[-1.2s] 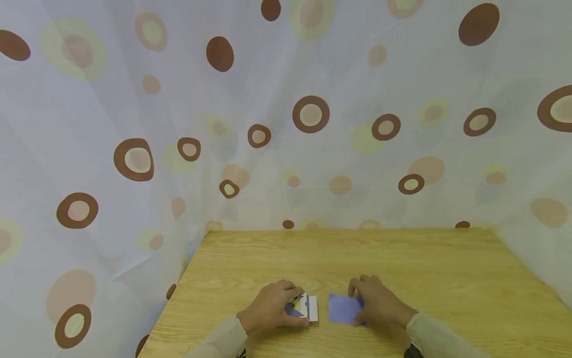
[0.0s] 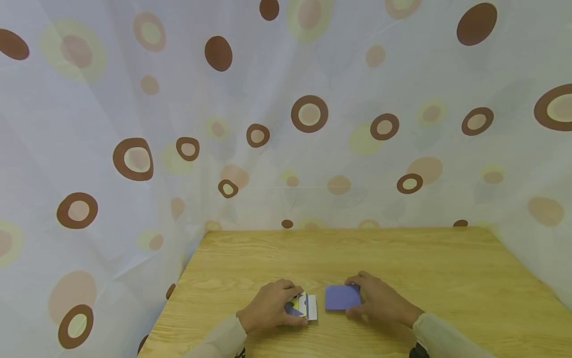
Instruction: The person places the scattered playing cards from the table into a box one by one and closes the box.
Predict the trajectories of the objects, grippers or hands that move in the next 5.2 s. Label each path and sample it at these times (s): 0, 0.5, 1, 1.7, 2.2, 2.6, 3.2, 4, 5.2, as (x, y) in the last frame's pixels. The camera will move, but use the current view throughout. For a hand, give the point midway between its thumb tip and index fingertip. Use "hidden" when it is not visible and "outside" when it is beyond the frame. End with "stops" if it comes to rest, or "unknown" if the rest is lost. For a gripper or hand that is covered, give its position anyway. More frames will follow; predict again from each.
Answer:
blue-backed deck of playing cards: (343, 297) (341, 294) (336, 294) (333, 292) (327, 298) (326, 301) (324, 303) (317, 306) (313, 307)
right hand: (349, 294) (347, 292) (343, 291) (340, 289) (335, 295) (333, 297) (330, 299) (318, 302) (316, 302)

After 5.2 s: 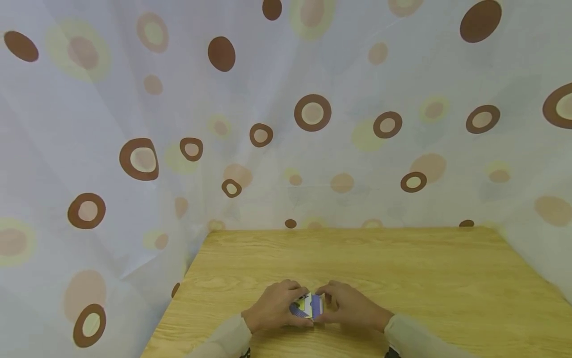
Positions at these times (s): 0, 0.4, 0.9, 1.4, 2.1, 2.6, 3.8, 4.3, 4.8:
blue and white playing card box: (300, 306) (302, 306) (303, 306) (308, 295) (310, 303) (318, 303) (323, 299) stops
left hand: (317, 303) (317, 302) (319, 301) (321, 286) (318, 277) (321, 279) (321, 279) (318, 274) (319, 272)
right hand: (320, 301) (321, 300) (320, 302) (328, 292) (329, 290) (333, 280) (337, 274) stops

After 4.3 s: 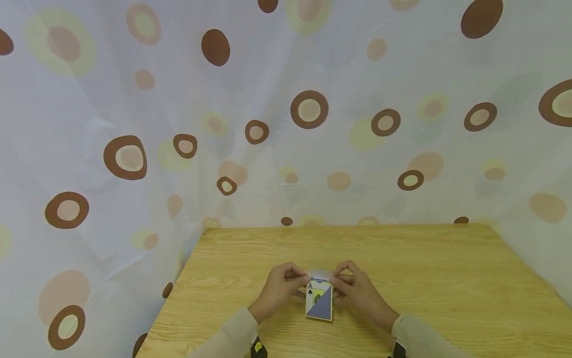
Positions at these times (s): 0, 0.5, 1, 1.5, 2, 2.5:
left hand: (314, 273) (315, 272) (314, 273) (315, 277) (314, 280) (320, 283)
right hand: (337, 273) (334, 272) (333, 272) (331, 279) (328, 288) (331, 292)

